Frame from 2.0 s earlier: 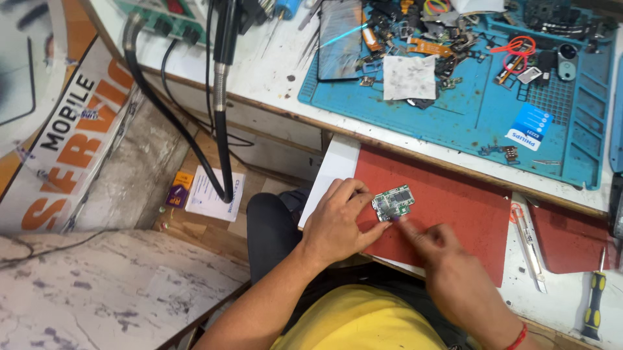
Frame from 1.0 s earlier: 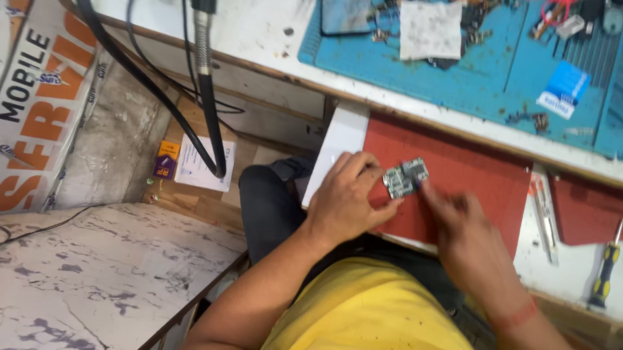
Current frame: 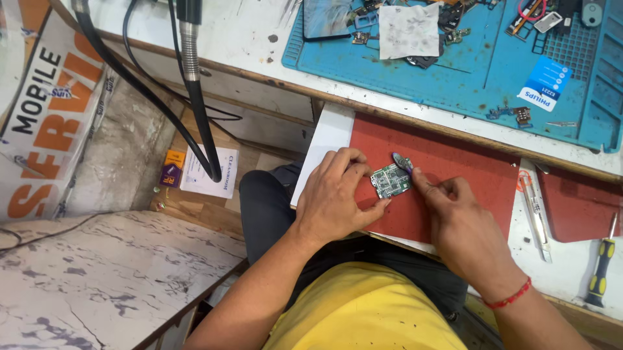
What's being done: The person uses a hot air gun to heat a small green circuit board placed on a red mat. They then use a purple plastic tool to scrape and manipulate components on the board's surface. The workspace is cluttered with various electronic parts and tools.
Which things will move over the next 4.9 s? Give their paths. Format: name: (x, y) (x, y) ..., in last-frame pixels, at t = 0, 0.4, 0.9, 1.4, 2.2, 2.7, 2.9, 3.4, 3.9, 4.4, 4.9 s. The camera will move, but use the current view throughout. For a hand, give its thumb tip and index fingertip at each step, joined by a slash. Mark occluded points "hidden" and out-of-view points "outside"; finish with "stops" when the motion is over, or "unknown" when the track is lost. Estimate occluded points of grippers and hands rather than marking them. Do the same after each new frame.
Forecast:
small green circuit board: (391, 180) (390, 176) (391, 173) (396, 174) (398, 176) (419, 210) (419, 210) (419, 210) (419, 210) (408, 199) (414, 202)
black hot air gun: (189, 12) (189, 12) (189, 12) (189, 12) (189, 12) (189, 12) outside (430, 309) (360, 295) (347, 220) (365, 233)
purple and teal toothbrush: (409, 168) (412, 164) (405, 178) (388, 179) (415, 173) (479, 193) (471, 188) (481, 179) (494, 167) stops
left hand: (383, 204)/(367, 174) (382, 202)/(365, 173) (383, 198)/(367, 169) (384, 200)/(370, 160) (387, 201)/(373, 174) (241, 56)/(190, 23) (238, 33)/(215, 22) (369, 237)/(349, 202) (385, 268)/(381, 240) (343, 176)/(346, 174) (342, 179)/(343, 176)
right hand: (440, 210)/(418, 171) (443, 206)/(420, 165) (432, 215)/(412, 176) (429, 220)/(397, 178) (453, 214)/(427, 171) (494, 167)/(507, 143) (496, 150)/(514, 121) (461, 222)/(461, 176) (363, 270)/(376, 231) (430, 201)/(407, 161) (430, 196)/(413, 167)

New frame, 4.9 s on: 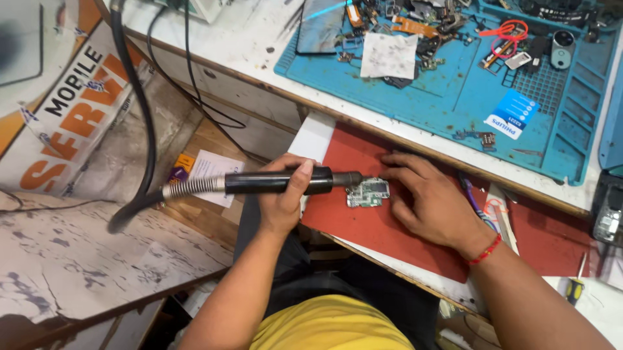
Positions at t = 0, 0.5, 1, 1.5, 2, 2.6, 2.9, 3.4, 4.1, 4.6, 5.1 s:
small green circuit board: (368, 192) (371, 183) (363, 178) stops
black hot air gun: (290, 182) (292, 181) (281, 172) (286, 172) (285, 166) (292, 180) (286, 170) (288, 172) (290, 177) stops
left hand: (311, 167)/(317, 169) (311, 167)/(318, 171) (313, 172)/(315, 165) (318, 176)/(319, 171) (317, 166)/(317, 159) (322, 175)/(322, 168) (320, 167)/(319, 162) (325, 172)/(322, 162) (324, 173)/(322, 166) (333, 182)/(329, 168) (326, 174)/(325, 164)

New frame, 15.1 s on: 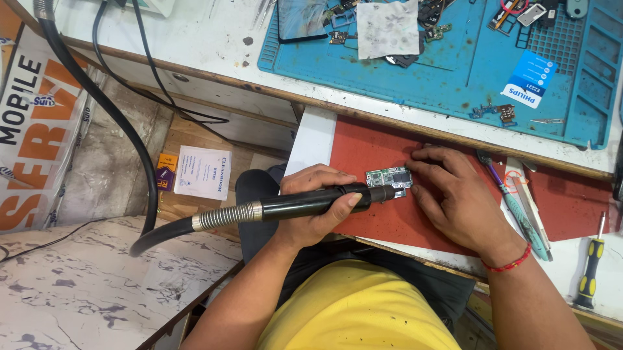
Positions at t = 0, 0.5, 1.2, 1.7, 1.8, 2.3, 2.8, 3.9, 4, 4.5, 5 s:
small green circuit board: (389, 181) (391, 184) (394, 185) (404, 184) (402, 185) (400, 186) (401, 187) (399, 179) stops
black hot air gun: (321, 202) (318, 196) (309, 192) (307, 200) (308, 205) (304, 198) (305, 202) (300, 203) (308, 212) (305, 210) (303, 204)
left hand: (358, 198)/(352, 182) (355, 194)/(351, 179) (338, 179)/(336, 170) (340, 192)/(338, 178) (340, 193)/(339, 182) (337, 191)/(334, 181) (337, 189)/(331, 178) (339, 192)/(331, 178) (342, 200)/(336, 184) (342, 196)/(335, 182) (342, 192)/(333, 177)
right hand: (416, 190)/(409, 164) (416, 190)/(410, 164) (404, 203)/(403, 164) (408, 202)/(411, 167) (410, 204)/(410, 168) (408, 203)/(408, 168) (413, 205)/(397, 173) (409, 198)/(401, 162) (409, 197)/(401, 161) (411, 190)/(404, 158) (412, 192)/(403, 160)

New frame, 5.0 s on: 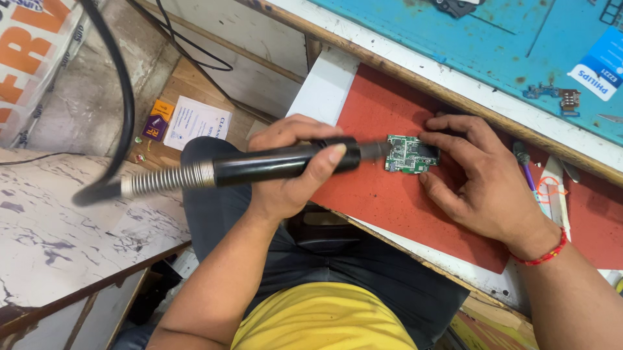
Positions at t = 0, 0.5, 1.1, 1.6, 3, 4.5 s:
black hot air gun: (294, 162) (300, 173) (295, 172) (301, 176) (300, 171) (299, 168)
left hand: (343, 155)/(336, 138) (343, 164)/(338, 149) (339, 161)/(333, 145) (346, 171)/(342, 154) (345, 162)/(338, 144) (341, 155)/(334, 137)
right hand: (427, 178)/(424, 137) (438, 179)/(427, 138) (437, 168)/(424, 136) (442, 168)/(433, 141) (430, 182)/(427, 139) (433, 189)/(423, 140)

